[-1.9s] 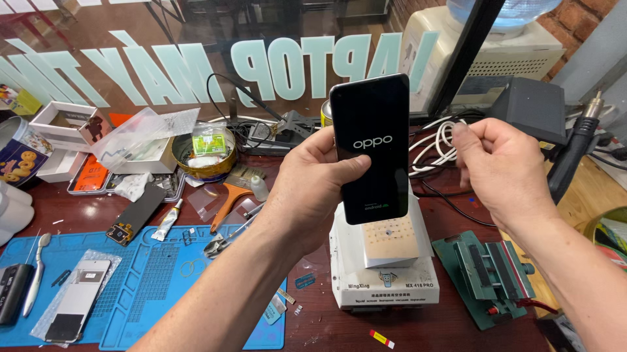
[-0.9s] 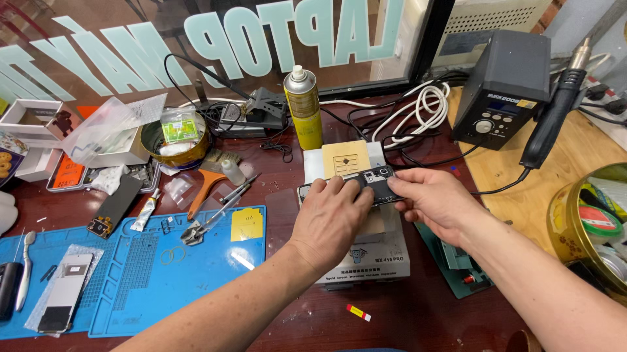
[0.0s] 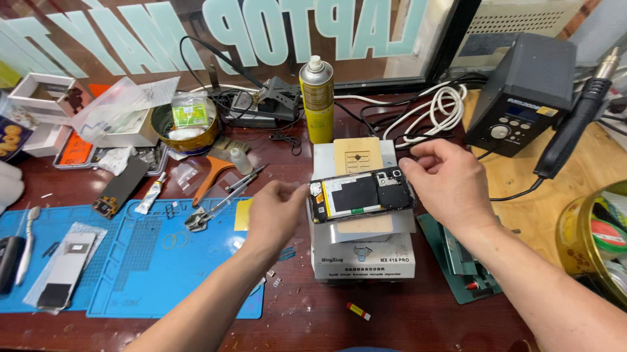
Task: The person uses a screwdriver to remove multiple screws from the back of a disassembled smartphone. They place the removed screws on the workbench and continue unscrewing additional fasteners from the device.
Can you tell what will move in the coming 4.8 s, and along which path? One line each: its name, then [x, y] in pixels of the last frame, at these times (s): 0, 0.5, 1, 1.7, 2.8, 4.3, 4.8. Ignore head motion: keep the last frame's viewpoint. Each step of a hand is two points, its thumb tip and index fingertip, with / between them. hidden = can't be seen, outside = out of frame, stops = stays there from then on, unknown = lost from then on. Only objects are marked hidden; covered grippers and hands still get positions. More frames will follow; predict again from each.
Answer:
silver precision screwdriver: [241, 182] [241, 182] [241, 182] [217, 193] [436, 123] [458, 72] [453, 80]
left hand: [305, 191]/[297, 194] [214, 204]/[217, 201] [205, 197]/[210, 188] [171, 169]/[175, 168] [269, 177]/[272, 171] [367, 134]/[367, 123] [374, 135]/[372, 125]
right hand: [402, 161]/[413, 149] [252, 208]/[251, 207] [239, 204]/[244, 197] [207, 174]/[204, 163] [418, 118]/[438, 103] [458, 69]/outside [448, 77]/[500, 6]

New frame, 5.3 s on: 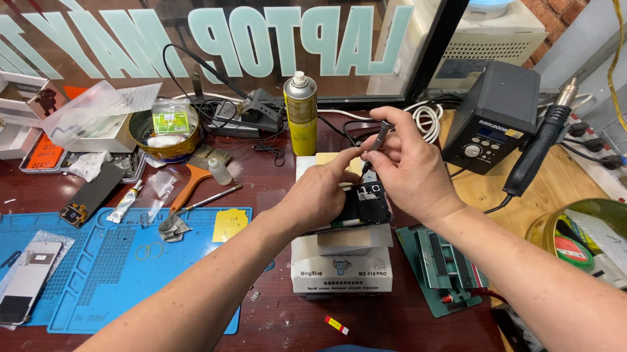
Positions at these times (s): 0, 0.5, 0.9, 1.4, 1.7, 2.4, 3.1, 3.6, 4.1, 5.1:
silver precision screwdriver: [375, 149] [375, 155] [370, 161] [365, 160] [365, 161] [362, 159] [365, 138] [392, 140] [399, 98] [389, 132]
tiny screw: hidden hidden hidden hidden hidden hidden hidden hidden [326, 141] [352, 178]
left hand: [335, 191]/[363, 143] [332, 196]/[363, 149] [351, 215]/[352, 191] [358, 226]/[352, 197] [358, 228]/[352, 200] [357, 230]/[350, 204] [251, 186]/[251, 181] [257, 182]/[252, 182] [312, 137]/[317, 133] [348, 178]/[353, 166]
right hand: [369, 152]/[374, 114] [370, 160]/[377, 122] [362, 157]/[364, 141] [361, 160]/[353, 149] [362, 162]/[351, 146] [361, 163]/[352, 142] [388, 123]/[383, 133] [416, 116]/[404, 126] [395, 96]/[429, 45] [384, 136]/[389, 92]

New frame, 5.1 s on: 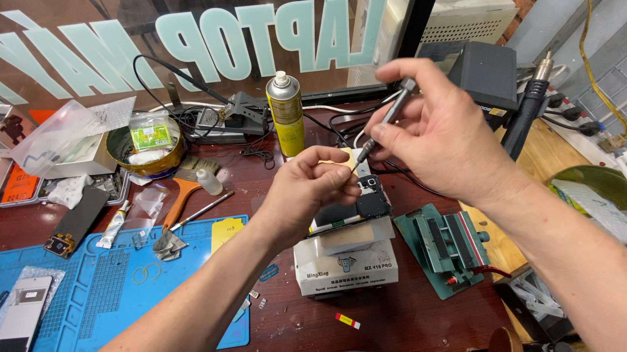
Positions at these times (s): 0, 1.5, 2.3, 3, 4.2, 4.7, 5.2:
silver precision screwdriver: [384, 123] [373, 160] [372, 159] [372, 158] [388, 140] [408, 151] [429, 162]
tiny screw: hidden hidden hidden hidden hidden [338, 168] [352, 179]
left hand: [345, 173]/[348, 160] [358, 223]/[356, 210] [355, 222]/[352, 211] [261, 177]/[264, 175] [283, 149]/[285, 148] [333, 172]/[338, 161] [341, 179]/[345, 170]
right hand: [379, 128]/[380, 83] [364, 171]/[358, 153] [358, 167]/[367, 155] [360, 161]/[361, 145] [388, 137]/[385, 117] [407, 144]/[404, 119] [423, 155]/[418, 131]

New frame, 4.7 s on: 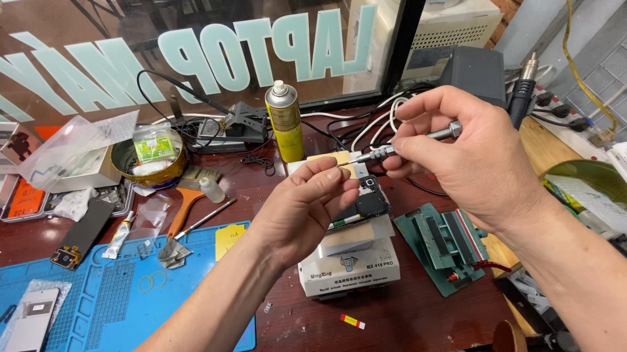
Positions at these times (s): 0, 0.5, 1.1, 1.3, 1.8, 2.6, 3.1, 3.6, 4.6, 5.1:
silver precision screwdriver: [404, 146] [423, 155] [392, 180] [388, 183] [383, 184] [382, 177] [384, 176] [375, 159] [396, 136] [402, 116]
tiny screw: [339, 166] [352, 176] hidden hidden hidden hidden hidden hidden hidden hidden
left hand: [334, 170]/[338, 160] [343, 177]/[346, 168] [349, 214]/[373, 188] [350, 218]/[372, 189] [361, 225]/[364, 207] [362, 224]/[365, 208] [361, 224]/[364, 209] [325, 199]/[321, 187] [256, 182]/[252, 182] [322, 146]/[324, 139]
right hand: [402, 139]/[398, 117] [418, 149]/[412, 128] [390, 182]/[379, 168] [387, 183]/[377, 170] [381, 186]/[381, 171] [375, 186]/[387, 172] [379, 184]/[379, 171] [367, 166]/[360, 150] [397, 126]/[397, 121] [405, 103]/[403, 89]

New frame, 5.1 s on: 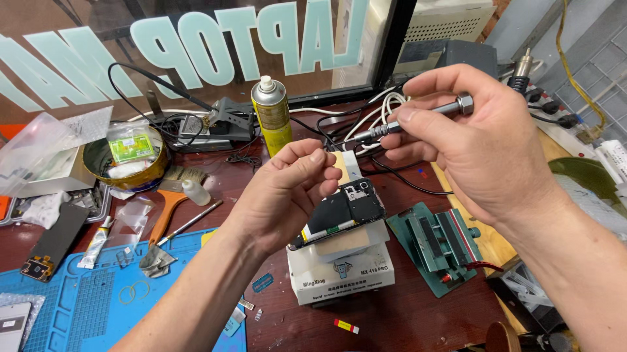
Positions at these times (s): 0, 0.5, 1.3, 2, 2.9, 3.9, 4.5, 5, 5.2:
silver precision screwdriver: [404, 123] [434, 130] [398, 131] [384, 157] [379, 156] [382, 161] [383, 156] [389, 149] [395, 148]
tiny screw: [325, 150] [349, 153] [366, 163] hidden hidden hidden hidden hidden hidden
left hand: [316, 153]/[318, 144] [337, 149]/[342, 145] [350, 173]/[363, 150] [343, 194]/[374, 160] [326, 192]/[327, 183] [367, 220]/[357, 208] [345, 203]/[341, 187] [243, 197]/[247, 191] [244, 197]/[248, 193]
right hand: [409, 109]/[405, 93] [436, 116]/[430, 96] [401, 137]/[388, 115] [384, 157]/[373, 137] [369, 160]/[360, 145] [375, 158]/[373, 141] [373, 153]/[372, 136] [381, 140]/[380, 128] [387, 140]/[387, 127]

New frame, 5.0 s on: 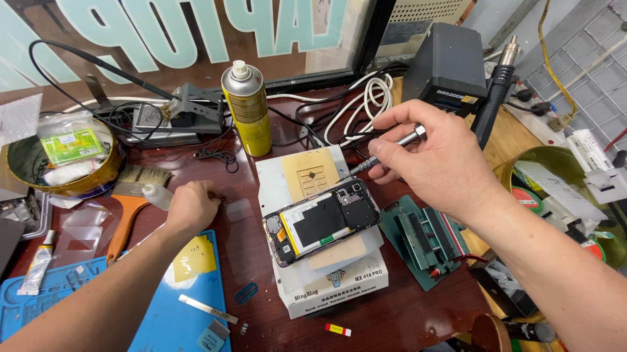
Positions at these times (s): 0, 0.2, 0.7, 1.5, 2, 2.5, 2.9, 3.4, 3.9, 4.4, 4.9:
silver precision screwdriver: [383, 154] [390, 153] [400, 142] [434, 134] [411, 122] [372, 146] [363, 155] stops
tiny screw: hidden hidden hidden [339, 158] [351, 152] hidden hidden hidden hidden hidden hidden
left hand: [216, 200]/[219, 193] [217, 200]/[220, 195] [233, 165]/[226, 158] [327, 160]/[328, 152] [340, 148]/[336, 141] [327, 192]/[355, 161] [327, 198]/[346, 171] [359, 245]/[336, 184] stops
right hand: [375, 146]/[373, 131] [381, 144]/[380, 129] [397, 130]/[395, 112] [439, 116]/[428, 86] [402, 112]/[401, 97] [369, 147]/[363, 133] [349, 154]/[361, 139] [353, 158]/[341, 140] [358, 155]/[343, 135] [352, 151]/[352, 132] [351, 148]/[345, 130]

